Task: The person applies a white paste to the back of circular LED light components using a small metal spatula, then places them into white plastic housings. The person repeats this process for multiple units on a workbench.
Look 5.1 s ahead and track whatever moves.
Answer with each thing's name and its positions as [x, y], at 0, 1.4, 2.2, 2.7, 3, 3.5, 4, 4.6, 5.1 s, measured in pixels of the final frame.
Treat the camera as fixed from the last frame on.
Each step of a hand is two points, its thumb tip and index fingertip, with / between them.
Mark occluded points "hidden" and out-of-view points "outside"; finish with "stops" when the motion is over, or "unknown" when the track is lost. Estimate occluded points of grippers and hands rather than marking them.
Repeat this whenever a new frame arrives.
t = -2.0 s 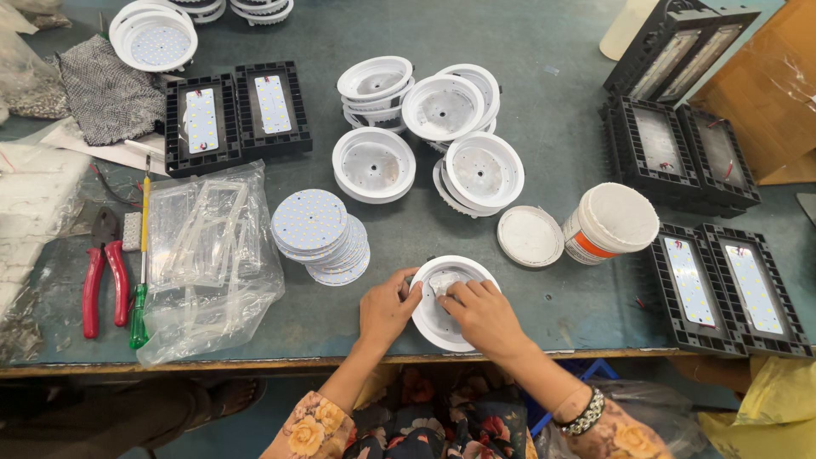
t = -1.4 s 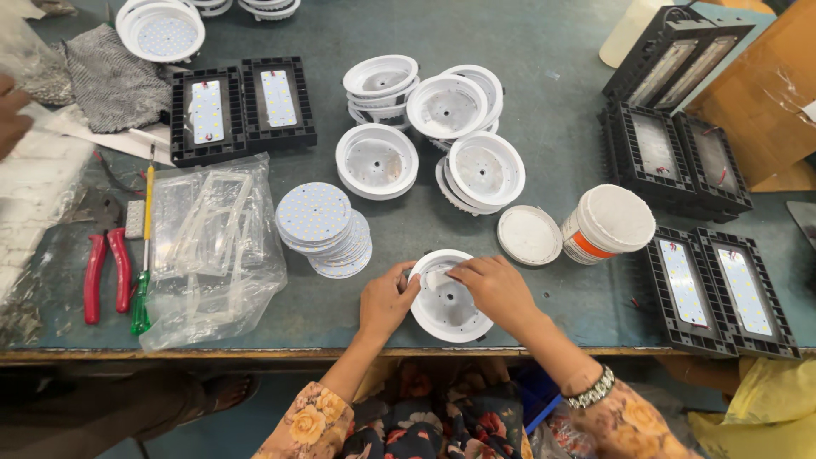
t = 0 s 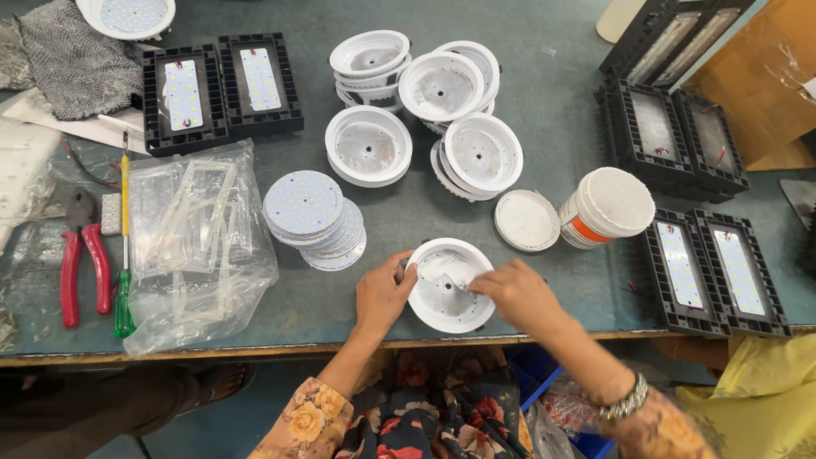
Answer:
white round plastic housing: [449, 286] [448, 289] [448, 277] [446, 277] [446, 276] [439, 284] [445, 291] [451, 298] [461, 302]
small metal spatula: [462, 287] [433, 267] [452, 300] [450, 290] [461, 310] [483, 272] [475, 264] [484, 273] [492, 281]
left hand: [416, 266]/[412, 254] [415, 268]/[412, 257] [412, 264]/[406, 251] [412, 265]/[407, 253] [412, 265]/[407, 252] [415, 326]/[408, 317] [415, 279]/[412, 265] [422, 295]/[417, 268] [429, 291]/[421, 270]
right hand: [491, 291]/[469, 286] [460, 270]/[440, 264] [477, 304]/[456, 293] [475, 294]/[452, 287] [486, 311]/[467, 307] [493, 278]/[488, 263] [473, 267]/[483, 269] [497, 285]/[493, 277] [499, 290]/[498, 278]

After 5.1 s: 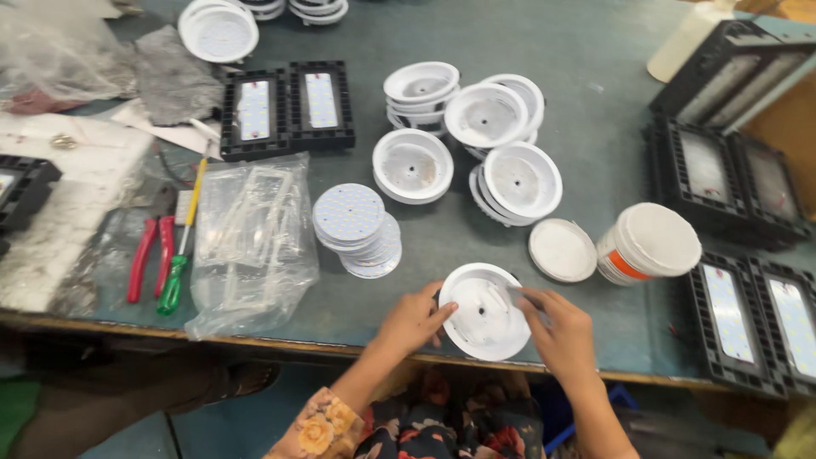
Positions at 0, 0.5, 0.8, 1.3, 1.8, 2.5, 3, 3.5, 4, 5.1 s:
white round plastic housing: [485, 311] [496, 290] stops
small metal spatula: [516, 295] [708, 220] [653, 202] [621, 216] [616, 211] [639, 209] [688, 216] [664, 220] [609, 256] [554, 265]
round LED board: [348, 212] [347, 201] [351, 189] [343, 270] [352, 268] [352, 274] [548, 257] [622, 245] [618, 279] [575, 292]
left hand: [453, 299]/[445, 279] [346, 233]/[333, 177] [350, 231]/[326, 155] [337, 315]/[320, 240] [346, 314]/[329, 240] [343, 317]/[323, 237] [481, 260]/[496, 225] [562, 229]/[579, 214] [554, 297]/[551, 213] [534, 321]/[530, 230]
right hand: [523, 303]/[523, 292] [717, 227]/[722, 212] [656, 205]/[649, 199] [624, 223]/[618, 214] [618, 221]/[610, 213] [645, 207]/[635, 201] [702, 223]/[699, 212] [681, 230]/[676, 215] [625, 265]/[623, 248] [573, 291]/[570, 270]

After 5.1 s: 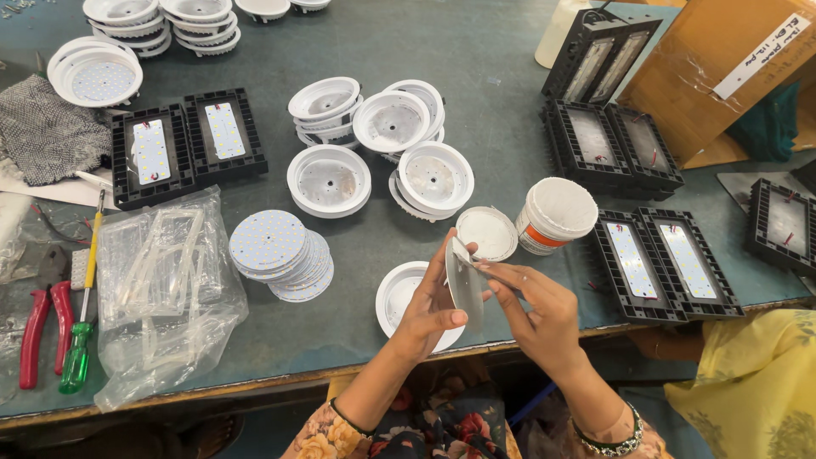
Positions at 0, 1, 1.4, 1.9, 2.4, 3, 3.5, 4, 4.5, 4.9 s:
small metal spatula: [472, 261] [464, 300] [461, 313] [490, 284] [471, 328] [471, 312] [462, 272] [453, 280] [455, 271] [445, 300]
round LED board: [463, 283] [454, 283] [448, 278] [447, 303] [442, 304] [441, 300] [436, 283] [419, 258] [417, 266] [411, 262]
left hand: [461, 318]/[454, 232] [427, 291]/[451, 241] [423, 288]/[438, 237] [415, 322]/[451, 247] [417, 328]/[442, 250] [429, 332]/[435, 249] [424, 310]/[431, 238] [415, 276]/[408, 222] [413, 295]/[405, 223] [413, 291]/[393, 223]
right hand: [492, 283]/[486, 263] [487, 323]/[478, 306] [485, 340]/[479, 321] [515, 300]/[506, 283] [505, 342]/[492, 327] [498, 328]/[489, 314] [493, 287]/[482, 275] [468, 288]/[461, 277] [471, 284]/[463, 272] [472, 314]/[463, 302]

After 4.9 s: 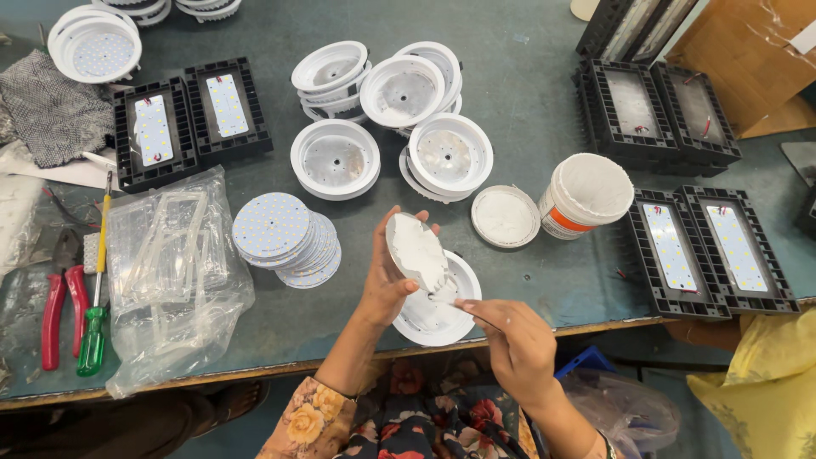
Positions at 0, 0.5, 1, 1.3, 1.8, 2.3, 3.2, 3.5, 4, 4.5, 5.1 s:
small metal spatula: [451, 300] [465, 294] [450, 317] [505, 307] [556, 309] [550, 299] [470, 294] [469, 294] [551, 265] [532, 283] [527, 291]
round LED board: [417, 252] [414, 259] [416, 267] [435, 272] [434, 299] [434, 299] [434, 299] [434, 299] [434, 300] [429, 302] [427, 297]
left hand: [416, 288]/[399, 208] [418, 300]/[392, 214] [425, 317]/[395, 222] [437, 323]/[445, 236] [430, 312]/[432, 272] [408, 302]/[394, 277] [411, 290]/[408, 273] [413, 291]/[407, 270] [404, 297]/[402, 277] [397, 300]/[393, 285] [392, 295]/[389, 282]
right hand: [481, 314]/[471, 303] [497, 309]/[487, 295] [486, 327]/[470, 319] [536, 321]/[528, 310] [584, 318]/[580, 307] [572, 303]/[572, 301] [481, 297]/[480, 286] [483, 297]/[478, 289] [568, 277]/[562, 260] [544, 292]/[541, 282] [540, 297]/[537, 286]

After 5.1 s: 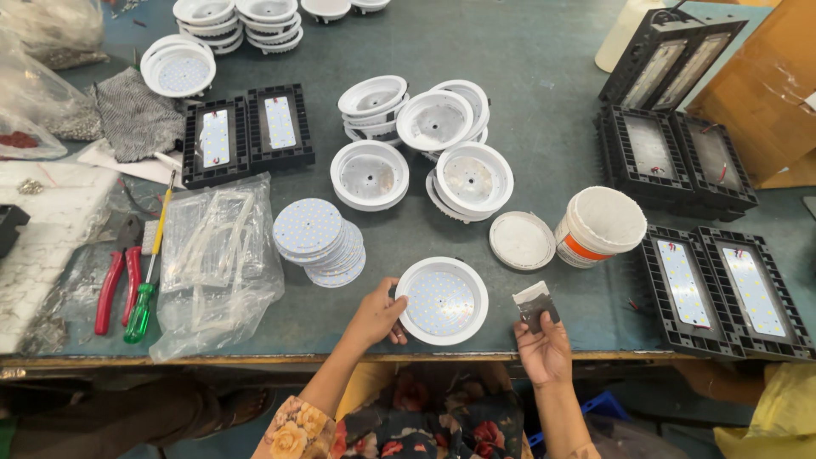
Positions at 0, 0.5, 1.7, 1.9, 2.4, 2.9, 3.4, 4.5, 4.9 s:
white round plastic housing: [441, 301] [433, 284] [323, 76] [327, 75] [323, 84] stops
small metal spatula: [535, 306] [537, 310] hidden hidden [522, 297] [520, 295] [485, 286] [432, 281] [429, 277]
round LED board: [439, 302] [433, 286] [323, 77] [329, 76] [323, 85] stops
white round plastic housing: [474, 179] [474, 179] [474, 179] [474, 179] [474, 179] [481, 194] [442, 301] stops
left hand: [406, 298]/[404, 287] [399, 289]/[397, 279] [312, 80]/[299, 83] [337, 85]/[316, 72] [428, 180]/[435, 147] [456, 218]/[457, 210] [416, 327]/[411, 297] [404, 274]/[412, 265] [401, 272]/[411, 262]

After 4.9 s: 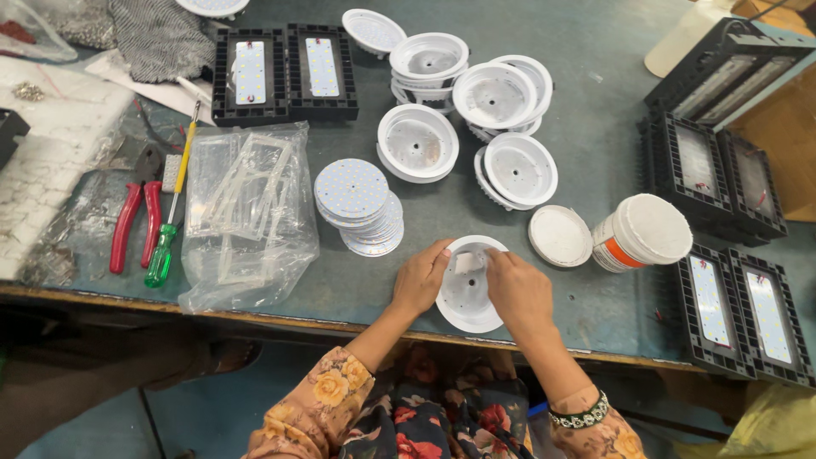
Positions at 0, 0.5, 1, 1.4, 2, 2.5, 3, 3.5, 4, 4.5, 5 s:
small metal spatula: [474, 260] [455, 267] [463, 311] [500, 304] [476, 279] [471, 266] [474, 310] [467, 278] [457, 276] [481, 259] [471, 261]
left hand: [446, 251]/[454, 242] [445, 251]/[454, 242] [449, 252]/[453, 244] [448, 255]/[449, 246] [451, 284]/[439, 258] [449, 284]/[440, 258] [447, 283]/[438, 259] stops
right hand: [488, 263]/[488, 252] [465, 280]/[458, 266] [488, 332]/[465, 311] [523, 311]/[500, 300] [493, 295]/[480, 279] [497, 273]/[481, 264] [501, 325]/[487, 310] [490, 297]/[472, 281] [478, 295]/[462, 279] [494, 275]/[485, 261] [491, 280]/[475, 267]

